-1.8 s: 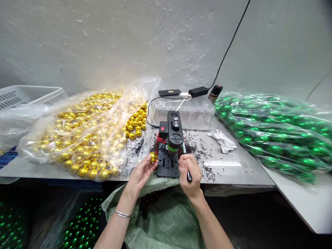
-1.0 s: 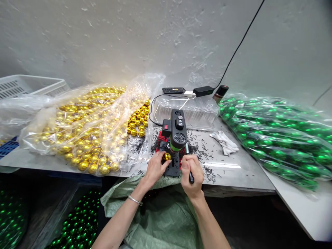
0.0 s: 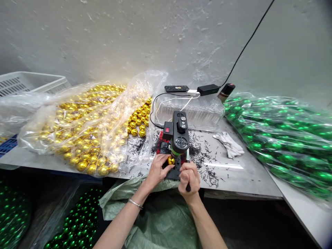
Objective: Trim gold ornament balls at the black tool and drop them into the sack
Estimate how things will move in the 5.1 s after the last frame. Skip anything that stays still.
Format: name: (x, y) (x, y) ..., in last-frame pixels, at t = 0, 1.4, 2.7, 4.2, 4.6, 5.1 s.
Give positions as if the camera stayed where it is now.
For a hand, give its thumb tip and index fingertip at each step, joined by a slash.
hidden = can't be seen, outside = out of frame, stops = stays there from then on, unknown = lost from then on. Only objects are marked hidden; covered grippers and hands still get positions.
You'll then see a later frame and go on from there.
black tool lever handle: (188, 184) (193, 182) (198, 180) (186, 183) (200, 178) (195, 181)
gold ornament ball: (171, 160) (147, 210) hidden hidden hidden hidden
gold ornament ball: hidden (145, 132) (169, 159) (171, 160) (168, 178) hidden
left hand: (173, 164)/(172, 156) (149, 133)/(148, 131) (170, 162)/(170, 154) (174, 164)/(172, 156) (171, 181)/(169, 165) (141, 134)/(141, 131)
right hand: (185, 173)/(179, 178) (189, 167)/(183, 177) (190, 164)/(186, 174) (184, 174)/(179, 178) (192, 160)/(188, 173) (190, 166)/(185, 177)

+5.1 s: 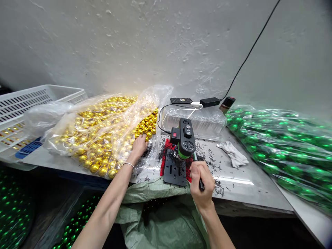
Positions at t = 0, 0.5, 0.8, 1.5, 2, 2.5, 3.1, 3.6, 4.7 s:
black tool lever handle: (200, 183) (207, 177) (205, 179) (202, 184) (193, 187) (199, 186) stops
gold ornament ball: hidden (171, 161) (177, 164) (177, 164) (177, 164) (177, 166) (162, 212) hidden hidden
left hand: (148, 141)/(148, 138) (173, 164)/(172, 159) (176, 169)/(175, 162) (179, 171)/(177, 163) (179, 171)/(177, 163) (178, 170)/(177, 162) (148, 141)/(146, 138) (150, 135)/(144, 133) (174, 168)/(174, 162)
right hand: (195, 168)/(191, 179) (199, 160)/(196, 173) (197, 163)/(194, 175) (195, 170)/(191, 177) (190, 179)/(185, 183) (195, 171)/(189, 180) (194, 169)/(189, 178) stops

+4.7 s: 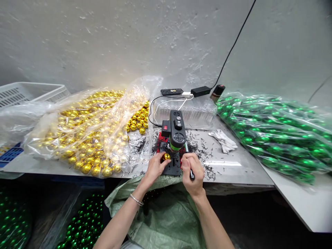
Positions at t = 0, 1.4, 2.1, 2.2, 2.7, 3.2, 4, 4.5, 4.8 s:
black tool lever handle: (191, 174) (195, 170) (191, 172) (192, 172) (198, 162) (195, 169) (185, 175) (196, 168) (191, 172)
gold ornament ball: hidden hidden hidden (142, 130) (164, 157) (170, 157) (170, 156) (166, 172) (152, 196)
left hand: (169, 160)/(168, 153) (171, 163)/(170, 155) (149, 127)/(146, 126) (148, 129)/(146, 128) (169, 158)/(167, 153) (172, 161)/(171, 155) (172, 162)/(171, 155) (169, 179)/(169, 165) (139, 136)/(138, 132)
right hand: (185, 160)/(181, 167) (188, 158)/(185, 168) (187, 158)/(183, 168) (187, 159)/(182, 167) (190, 147)/(187, 161) (188, 155)/(184, 164) (182, 168)/(177, 172) (188, 155)/(184, 163) (185, 159)/(181, 167)

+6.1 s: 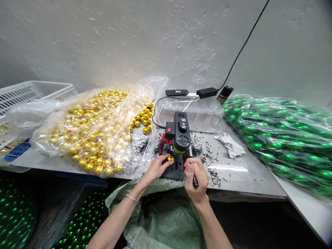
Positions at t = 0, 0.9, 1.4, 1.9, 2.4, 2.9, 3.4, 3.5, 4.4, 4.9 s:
black tool lever handle: (195, 180) (191, 182) (186, 180) (199, 177) (194, 179) (195, 180) (194, 180) (194, 180) (191, 182) (189, 182)
gold ornament ball: (170, 159) (173, 161) (173, 160) (171, 180) hidden hidden hidden hidden hidden hidden
gold ornament ball: hidden hidden hidden hidden (146, 127) (153, 153) (164, 160) (166, 159) (173, 160) (173, 160)
left hand: (172, 162)/(172, 156) (174, 164)/(174, 157) (174, 164)/(174, 157) (171, 184)/(171, 169) (151, 128)/(148, 126) (158, 152)/(158, 146) (166, 158)/(165, 152) (168, 159)/(167, 153) (175, 164)/(174, 157) (176, 164)/(174, 157)
right hand: (189, 165)/(184, 174) (186, 170)/(182, 176) (184, 173)/(180, 177) (192, 161)/(189, 171) (189, 165)/(185, 174) (189, 165)/(185, 174) (189, 166)/(184, 174) (189, 166)/(184, 174) (187, 170)/(182, 176) (186, 172)/(181, 177)

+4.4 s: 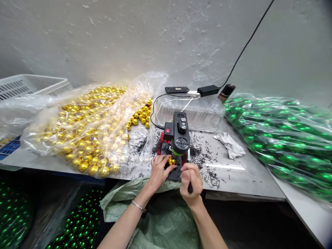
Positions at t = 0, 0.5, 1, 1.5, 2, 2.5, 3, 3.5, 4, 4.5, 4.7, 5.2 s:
black tool lever handle: (190, 185) (188, 185) (199, 181) (195, 183) (194, 183) (195, 183) (194, 184) (194, 186) (188, 185) (189, 186) (203, 176) (196, 182)
gold ornament ball: (172, 161) (172, 161) (169, 164) (147, 209) hidden hidden hidden hidden hidden hidden hidden hidden
gold ornament ball: hidden hidden hidden hidden (141, 125) (161, 158) (168, 159) (172, 160) (172, 161) (172, 161) (169, 164) hidden
left hand: (173, 164)/(172, 157) (174, 164)/(173, 157) (173, 168)/(173, 159) (147, 126)/(148, 126) (147, 124)/(145, 122) (162, 158)/(162, 151) (170, 163)/(169, 155) (173, 164)/(172, 156) (174, 164)/(172, 157) (175, 164)/(173, 156) (172, 172)/(172, 161) (137, 127)/(137, 125)
right hand: (186, 173)/(180, 179) (185, 175)/(180, 179) (191, 165)/(187, 176) (190, 166)/(184, 175) (189, 168)/(184, 177) (189, 169)/(184, 178) (188, 169)/(183, 177) (187, 170)/(182, 179) (185, 175)/(180, 179) (188, 172)/(182, 179) (194, 161)/(190, 174) (190, 166)/(186, 177)

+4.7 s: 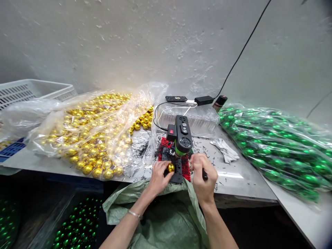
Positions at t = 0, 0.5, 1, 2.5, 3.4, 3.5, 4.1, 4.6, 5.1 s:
black tool lever handle: (204, 174) (197, 180) (196, 181) (191, 184) (199, 179) (197, 181) (194, 182) stops
gold ornament ball: hidden hidden (147, 141) (175, 163) (175, 176) (176, 181) (165, 213) hidden hidden
gold ornament ball: hidden hidden (133, 142) (133, 142) (133, 142) (133, 142) (138, 138) (167, 161) (174, 164)
left hand: (173, 175)/(173, 165) (140, 132)/(140, 130) (148, 140)/(150, 137) (174, 168)/(174, 161) (172, 182)/(174, 171) (165, 183)/(169, 171) (144, 140)/(141, 136) (170, 164)/(169, 157) (175, 168)/(174, 161)
right hand: (196, 161)/(193, 173) (192, 166)/(188, 175) (191, 167)/(188, 177) (187, 173)/(183, 179) (192, 166)/(188, 174) (191, 167)/(187, 175) (189, 170)/(185, 178) stops

